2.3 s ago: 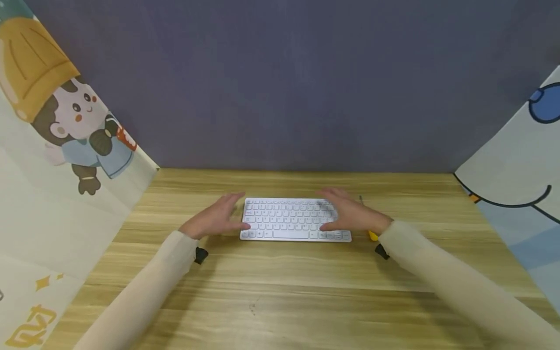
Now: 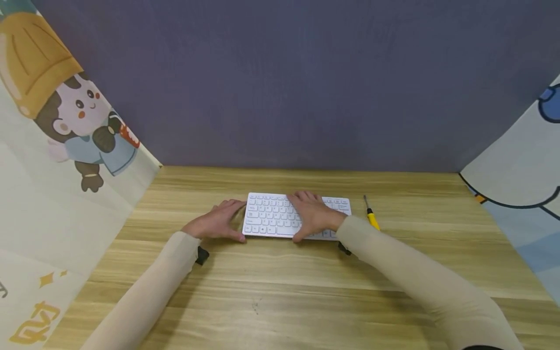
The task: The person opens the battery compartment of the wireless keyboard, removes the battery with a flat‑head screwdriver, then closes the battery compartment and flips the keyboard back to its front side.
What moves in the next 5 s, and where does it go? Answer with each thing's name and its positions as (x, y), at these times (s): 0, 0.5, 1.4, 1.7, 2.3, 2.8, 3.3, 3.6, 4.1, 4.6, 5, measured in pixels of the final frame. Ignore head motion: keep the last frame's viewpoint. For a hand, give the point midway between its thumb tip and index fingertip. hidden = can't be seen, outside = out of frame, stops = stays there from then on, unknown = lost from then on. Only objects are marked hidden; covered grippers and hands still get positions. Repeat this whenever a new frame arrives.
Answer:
white wireless keyboard: (297, 216) (296, 210) (287, 195) (287, 190) (287, 182) (288, 183) (299, 182) (305, 183) (308, 183) (312, 183) (316, 184)
left hand: (248, 221) (247, 221) (247, 223) (248, 225) (249, 224) (251, 223) (276, 211) (286, 209) (295, 208) (300, 211) (303, 213)
right hand: (291, 218) (294, 211) (291, 194) (292, 188) (293, 183) (293, 186) (304, 187) (309, 188) (309, 186) (317, 184) (327, 173)

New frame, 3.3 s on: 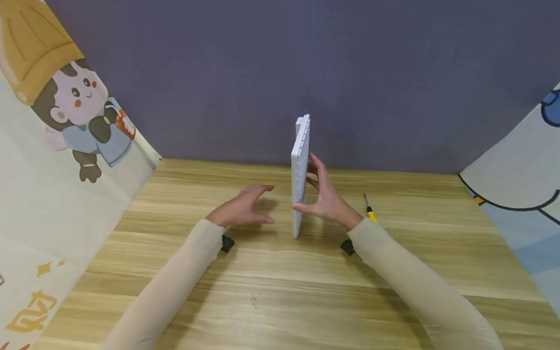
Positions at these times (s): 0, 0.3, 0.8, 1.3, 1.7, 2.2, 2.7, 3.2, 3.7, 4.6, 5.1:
white wireless keyboard: (300, 176) (306, 177) (309, 177) (313, 177) (316, 178) (321, 176) (324, 176) (328, 179) (320, 184) (302, 199) (299, 206)
left hand: (275, 204) (286, 203) (294, 202) (299, 205) (302, 207) (305, 204) (306, 205) (305, 207) (290, 205) (261, 210) (261, 209)
right hand: (305, 180) (309, 182) (310, 180) (318, 178) (329, 166) (343, 151) (345, 154) (355, 158) (354, 165) (345, 191) (340, 202)

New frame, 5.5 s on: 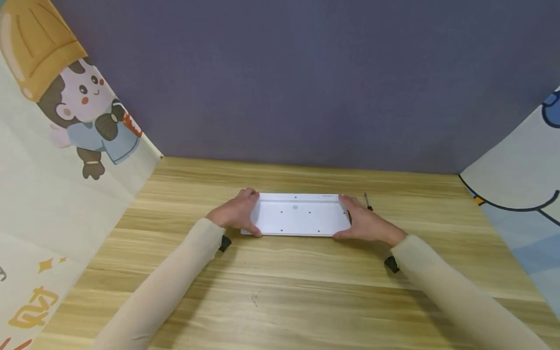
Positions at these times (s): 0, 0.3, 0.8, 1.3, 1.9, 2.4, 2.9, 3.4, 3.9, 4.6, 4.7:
right hand: (339, 216) (339, 217) (338, 218) (339, 217) (332, 202) stops

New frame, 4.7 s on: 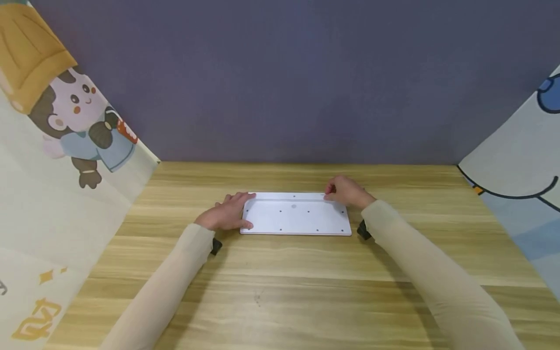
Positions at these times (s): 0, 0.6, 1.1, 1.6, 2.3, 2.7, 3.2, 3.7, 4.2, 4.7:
yellow-handled screwdriver: (369, 223) (369, 223) (369, 223) (369, 223) (369, 223) (369, 223) (368, 210) (349, 180) (333, 183) (326, 183)
small white battery cover: (328, 196) (328, 197) (328, 196) (323, 180) stops
right hand: (330, 198) (329, 197) (329, 196) (329, 182) (327, 185) (347, 180) (377, 213) (372, 175) (356, 176) (345, 176)

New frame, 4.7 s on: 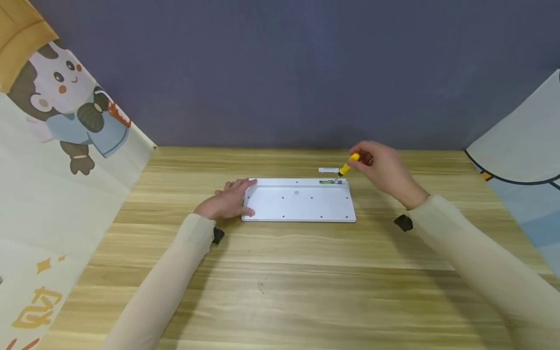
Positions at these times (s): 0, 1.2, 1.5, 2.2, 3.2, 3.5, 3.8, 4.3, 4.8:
yellow-handled screwdriver: (345, 168) (360, 170) (362, 172) (363, 177) (364, 180) (364, 179) (366, 180) (383, 169) (391, 192)
right hand: (353, 161) (375, 167) (377, 171) (378, 175) (381, 181) (382, 180) (383, 181) (402, 179) (403, 207)

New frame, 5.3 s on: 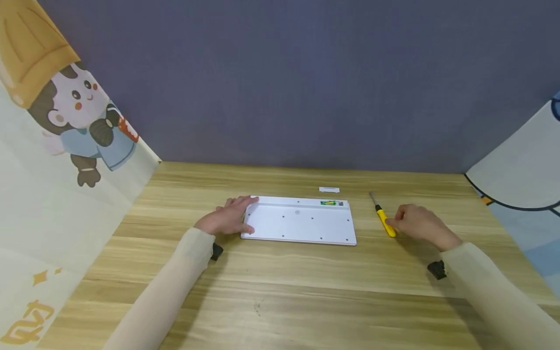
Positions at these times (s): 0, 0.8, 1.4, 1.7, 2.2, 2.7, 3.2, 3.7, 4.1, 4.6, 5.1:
right hand: (396, 225) (349, 198) (347, 209) (352, 221) stops

